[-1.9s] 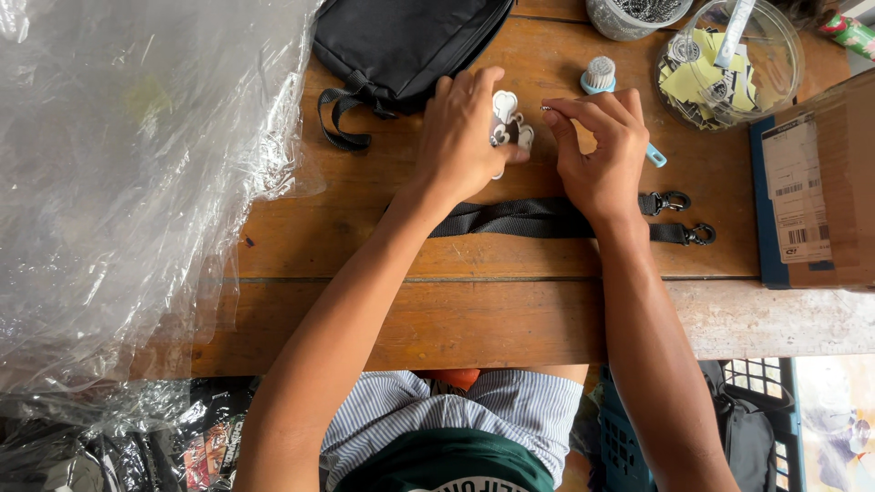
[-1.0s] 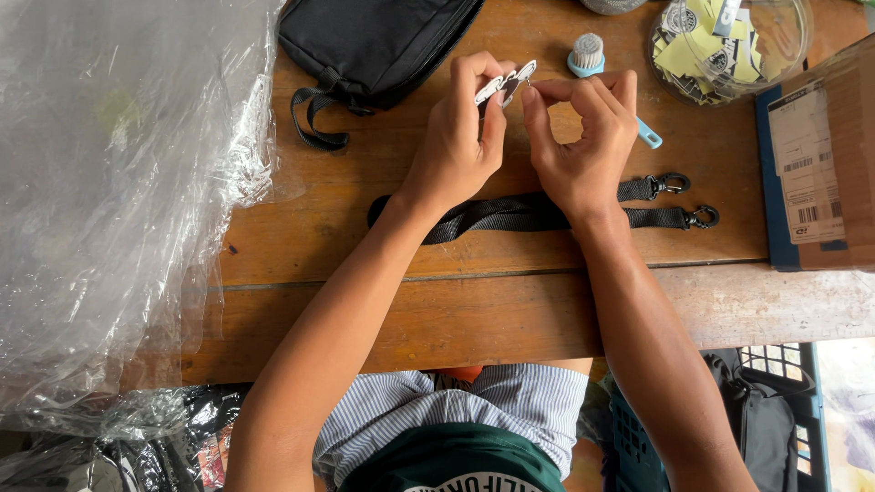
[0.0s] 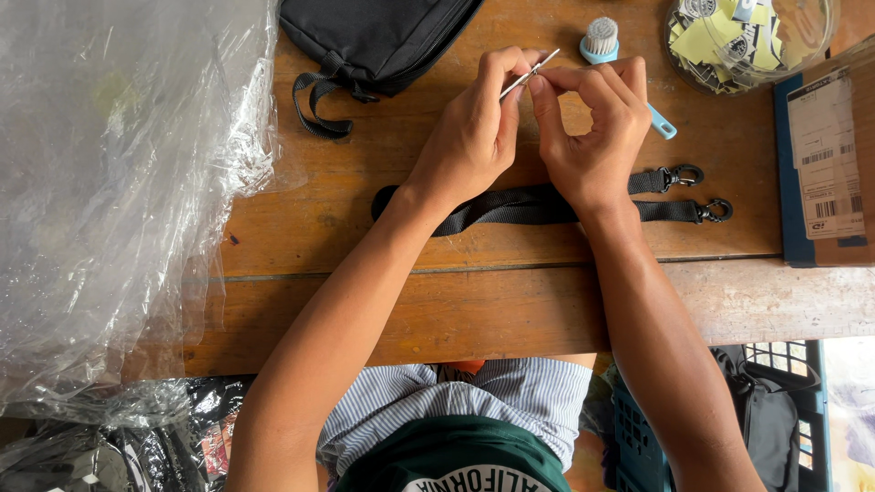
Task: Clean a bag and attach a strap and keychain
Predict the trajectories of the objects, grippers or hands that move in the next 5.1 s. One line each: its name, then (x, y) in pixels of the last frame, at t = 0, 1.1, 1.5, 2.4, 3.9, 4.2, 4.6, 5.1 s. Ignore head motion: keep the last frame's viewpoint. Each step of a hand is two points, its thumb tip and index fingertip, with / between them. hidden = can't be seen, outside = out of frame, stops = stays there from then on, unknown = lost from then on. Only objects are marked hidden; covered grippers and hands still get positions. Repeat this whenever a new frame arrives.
skull-and-crossbones hang tag: (528, 75) (525, 73) (521, 71) (525, 68) (514, 72) (505, 74) (527, 88) (524, 82)
silver ball chain: (536, 72) (548, 104) (539, 95) (539, 76) (535, 86) (509, 90) (523, 103) (512, 93)
left hand: (517, 90)/(527, 74) (509, 72)/(518, 74) (506, 75)/(532, 38) (508, 70)/(537, 46) (507, 63)/(517, 47) (497, 61)/(510, 40) (520, 72)/(535, 55) (506, 70)/(535, 51)
right hand: (540, 74)/(537, 83) (544, 79)/(550, 69) (547, 79)/(546, 65) (557, 76)/(551, 66) (626, 51)/(611, 7) (511, 109)/(553, 33) (542, 80)/(537, 67) (539, 84)/(535, 75)

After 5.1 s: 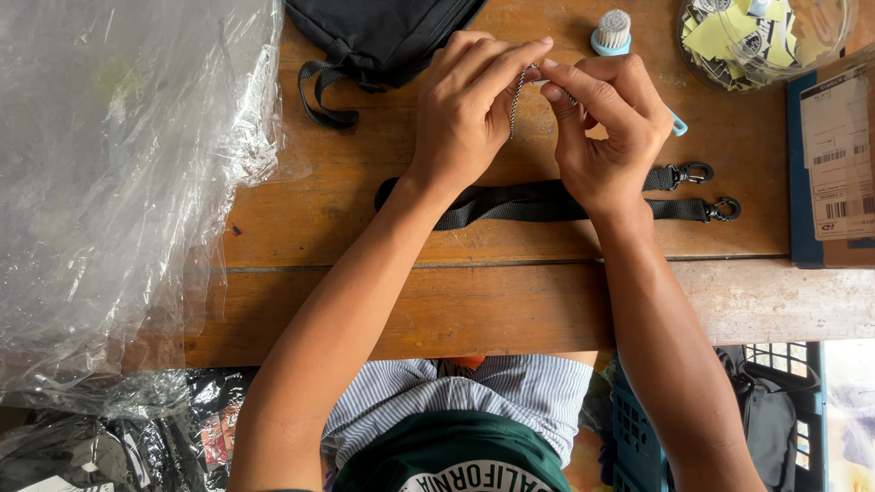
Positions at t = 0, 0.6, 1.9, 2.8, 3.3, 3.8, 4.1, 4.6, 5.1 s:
skull-and-crossbones hang tag: (535, 74) (535, 70) (537, 71) (550, 98) (544, 133) (541, 124) (543, 124) (553, 117) (545, 122)
silver ball chain: (522, 85) (520, 90) (526, 89) (573, 78) (573, 69) (566, 60) (575, 59) (585, 59) (569, 79)
left hand: (516, 61)/(547, 41) (513, 62)/(541, 35) (517, 69)/(545, 48) (547, 77)/(555, 73) (564, 94)/(547, 93) (550, 85)/(539, 96) (556, 89)/(544, 98) (561, 92)/(573, 50) (553, 83)/(562, 76)
right hand: (551, 76)/(546, 66) (543, 82)/(522, 78) (543, 86)/(525, 87) (578, 66)/(571, 63) (581, 60)/(584, 41) (572, 66)/(579, 61) (572, 68)/(581, 64) (580, 68)/(588, 69) (564, 73)/(570, 81)

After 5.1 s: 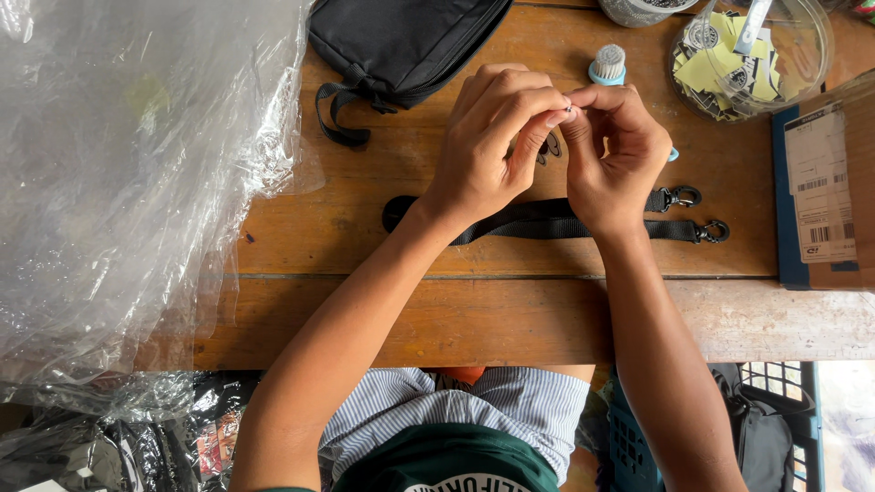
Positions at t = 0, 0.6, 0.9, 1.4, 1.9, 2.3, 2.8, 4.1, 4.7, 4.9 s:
skull-and-crossbones hang tag: (547, 146) (542, 149) (537, 151) (541, 150) (561, 115) (579, 173) hidden (515, 139) stops
silver ball chain: (569, 108) (567, 107) (556, 109) (557, 111) (599, 89) (581, 99) hidden (491, 109) stops
small black zippered bag: (406, 37) (406, 37) (406, 37) (406, 37) (436, 7) (409, 152) (394, 155) (377, 154) stops
left hand: (554, 112)/(562, 105) (549, 104)/(559, 106) (543, 103)/(553, 108) (548, 101)/(565, 97) (461, 101)/(441, 69) (514, 130)/(510, 79) (491, 99)/(488, 102) (478, 110)/(483, 109) stops
right hand: (564, 102)/(570, 110) (559, 102)/(568, 108) (551, 108)/(558, 112) (543, 108)/(547, 112) (603, 90)/(593, 92) (579, 110)/(581, 110) (529, 176)/(553, 185) (496, 116)/(499, 118) stops

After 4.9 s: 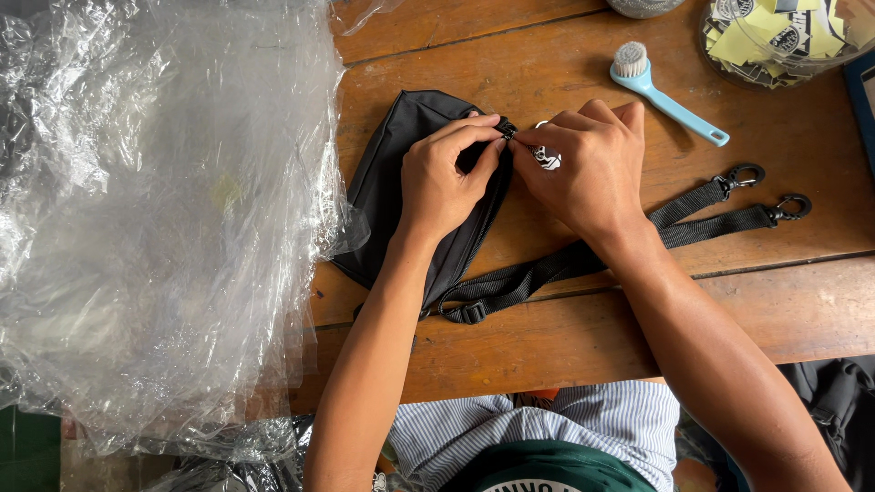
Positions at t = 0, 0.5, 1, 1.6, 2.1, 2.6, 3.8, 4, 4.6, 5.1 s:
skull-and-crossbones hang tag: (547, 156) (544, 159) (550, 162) (556, 155) (553, 155) (556, 159) (541, 179) (545, 183) (547, 200) (552, 202)
silver ball chain: (510, 138) (512, 139) (515, 143) (514, 142) (515, 142) (511, 145) (523, 144) (529, 147) (532, 153) (530, 158)
left hand: (503, 140)/(505, 138) (503, 145)/(506, 144) (509, 146)/(511, 145) (503, 144)/(510, 135) (502, 139)/(509, 138) (499, 137)/(506, 143) (513, 163)/(513, 140) (512, 165)/(519, 155) (505, 153)/(524, 157) (512, 159)/(525, 166)
right hand: (521, 144)/(521, 141) (522, 148)/(524, 142) (530, 143)/(526, 142) (519, 146)/(520, 142) (521, 145)/(518, 144) (516, 150)/(514, 145) (524, 135)/(528, 137) (529, 137)/(531, 139) (536, 136)/(539, 154) (543, 144)/(538, 160)

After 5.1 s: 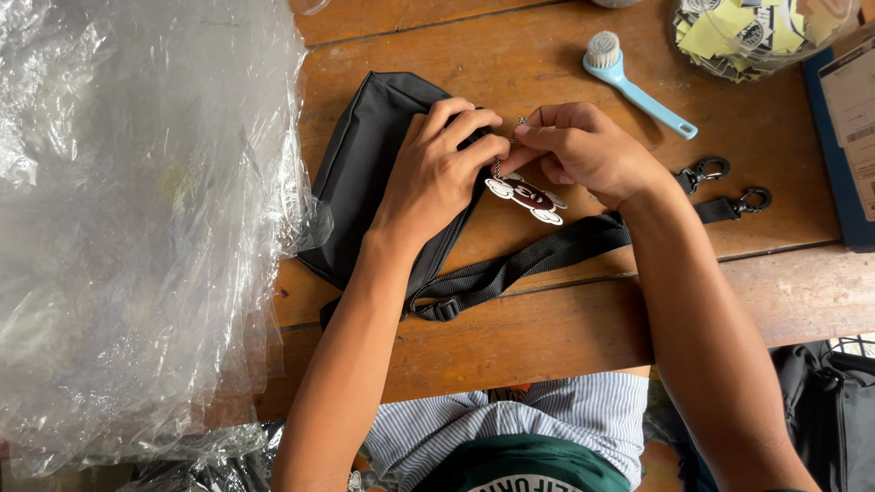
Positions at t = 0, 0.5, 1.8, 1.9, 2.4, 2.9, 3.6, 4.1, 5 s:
skull-and-crossbones hang tag: (526, 195) (529, 177) (464, 76) (466, 73) (460, 99) (467, 81) (529, 138) stops
silver ball chain: (505, 150) (520, 127) (487, 117) (487, 118) (487, 127) (490, 123) (496, 135) stops
small black zippered bag: (388, 187) (408, 192) stops
left hand: (487, 151)/(499, 158) (516, 167)/(523, 158) (477, 123)/(480, 110) (475, 118)/(480, 111) (474, 118)/(472, 115) (483, 125)/(484, 109) (490, 138)/(467, 112) (498, 144)/(477, 120) (495, 141)/(449, 132)
right hand: (518, 136)/(513, 152) (526, 128)/(519, 138) (493, 121)/(492, 118) (494, 124)/(492, 122) (492, 129)/(490, 124) (495, 124)/(493, 120) (501, 133)/(504, 127) (499, 131)/(505, 117) (506, 128)/(503, 114)

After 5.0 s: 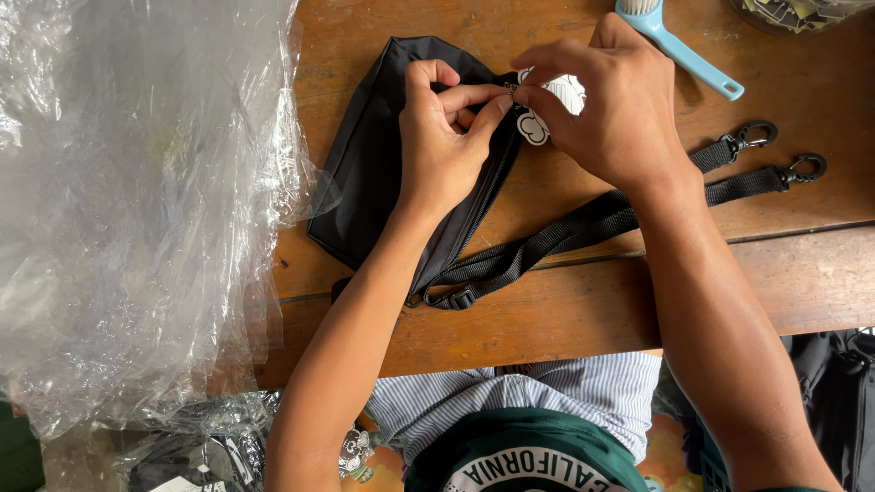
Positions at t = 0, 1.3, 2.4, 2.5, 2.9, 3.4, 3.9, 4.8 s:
skull-and-crossbones hang tag: (551, 101) (551, 116) (555, 118) (557, 117) (554, 125) (558, 128) (555, 130) (565, 127)
silver ball chain: (513, 87) (525, 103) (532, 95) (531, 94) (532, 101) (536, 103) (532, 108) (537, 115)
left hand: (508, 101)/(457, 90) (501, 95)/(505, 105) (522, 100)/(525, 98) (525, 102)/(526, 98) (522, 104)/(527, 100) (527, 105)/(530, 105) (521, 104)/(523, 103) (521, 111)/(520, 115)
right hand: (522, 86)/(519, 69) (545, 93)/(529, 94) (553, 88)/(558, 89) (552, 88)/(554, 89) (556, 97)/(545, 88) (559, 99)/(545, 92) (558, 98)/(541, 97) (544, 101)/(530, 104)

